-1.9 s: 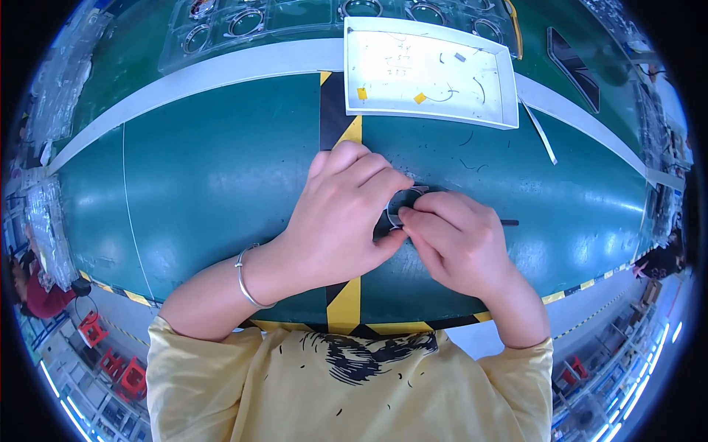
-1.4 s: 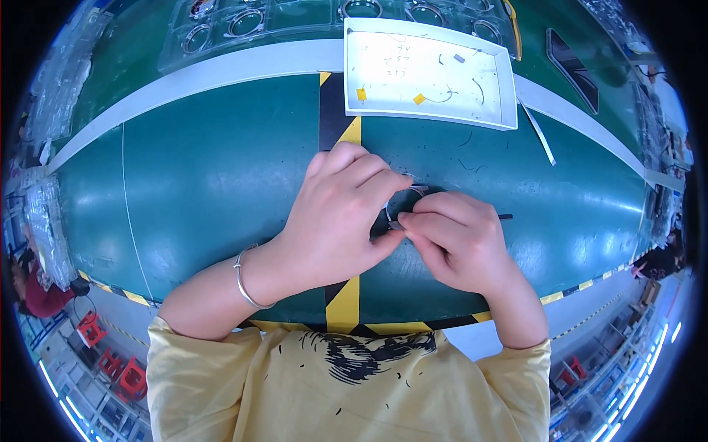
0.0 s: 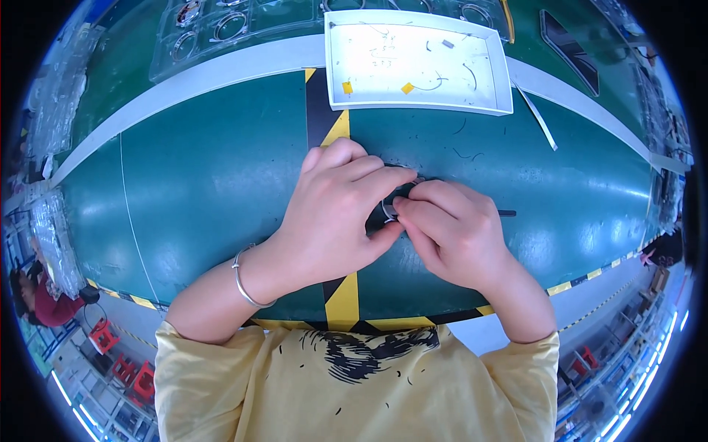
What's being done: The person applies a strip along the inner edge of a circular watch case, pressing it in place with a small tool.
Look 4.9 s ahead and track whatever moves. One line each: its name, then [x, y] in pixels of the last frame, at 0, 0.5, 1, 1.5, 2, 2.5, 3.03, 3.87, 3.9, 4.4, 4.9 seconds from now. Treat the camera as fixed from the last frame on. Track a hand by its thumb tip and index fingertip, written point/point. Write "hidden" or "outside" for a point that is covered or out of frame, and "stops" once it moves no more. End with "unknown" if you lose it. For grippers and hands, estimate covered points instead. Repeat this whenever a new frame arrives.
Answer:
left hand: [386, 220]/[410, 179] [386, 219]/[409, 178] [389, 219]/[411, 179] [388, 218]/[410, 178] [388, 218]/[408, 178] [388, 216]/[408, 179] [389, 218]/[408, 179] [390, 217]/[409, 180] [389, 216]/[408, 180] [390, 217]/[403, 175] [381, 236]/[406, 187]

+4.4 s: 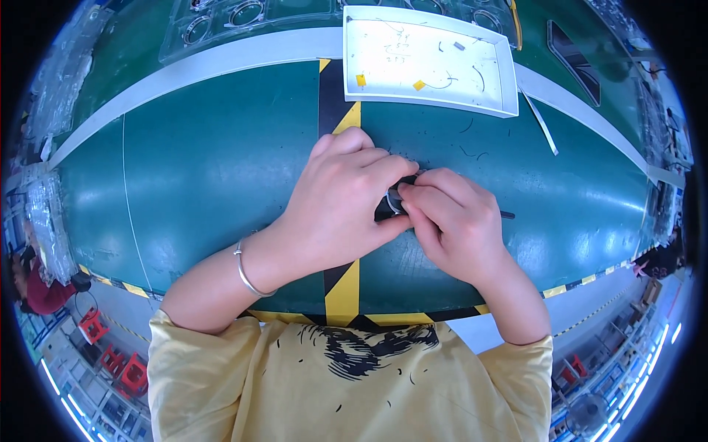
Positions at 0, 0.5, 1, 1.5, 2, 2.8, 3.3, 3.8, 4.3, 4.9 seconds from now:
thin black flat-tipped tool: [507, 214] [508, 198] [506, 199] [507, 203] [504, 210] [502, 212] [506, 205] [504, 214] [506, 208] [504, 217]
left hand: [394, 210]/[409, 169] [383, 229]/[411, 182] [380, 229]/[410, 183] [380, 228]/[409, 182] [381, 226]/[409, 181] [380, 225]/[407, 180] [380, 225]/[407, 180] [379, 225]/[407, 181] [380, 224]/[406, 179] [382, 220]/[407, 179]
right hand: [412, 205]/[407, 197] [412, 224]/[406, 220] [413, 226]/[406, 220] [411, 221]/[405, 217] [406, 222]/[404, 214] [405, 217]/[403, 211] [409, 225]/[406, 217] [405, 220]/[400, 213] [409, 222]/[404, 215] [407, 217]/[402, 207]

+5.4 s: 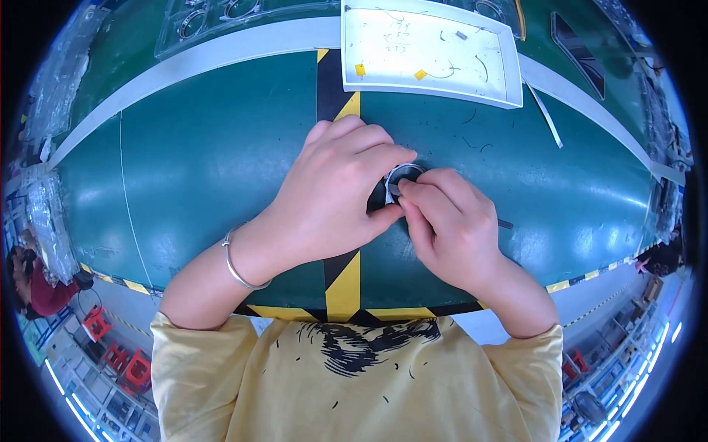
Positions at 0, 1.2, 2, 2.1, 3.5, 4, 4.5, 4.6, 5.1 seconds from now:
thin black flat-tipped tool: [504, 223] [512, 195] [513, 198] [513, 199] [512, 194] [512, 196] [514, 196] [511, 198] [509, 211]

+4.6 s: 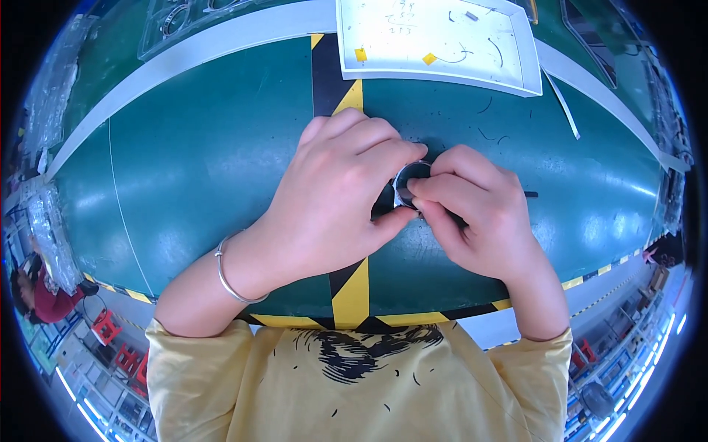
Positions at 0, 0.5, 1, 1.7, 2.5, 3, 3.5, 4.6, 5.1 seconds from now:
left hand: [398, 207]/[420, 156] [397, 201]/[416, 150] [398, 201]/[413, 151] [399, 202]/[415, 149] [394, 217]/[416, 163] [394, 215]/[418, 165] [392, 216]/[420, 166] [395, 213]/[414, 175] [397, 213]/[415, 177]

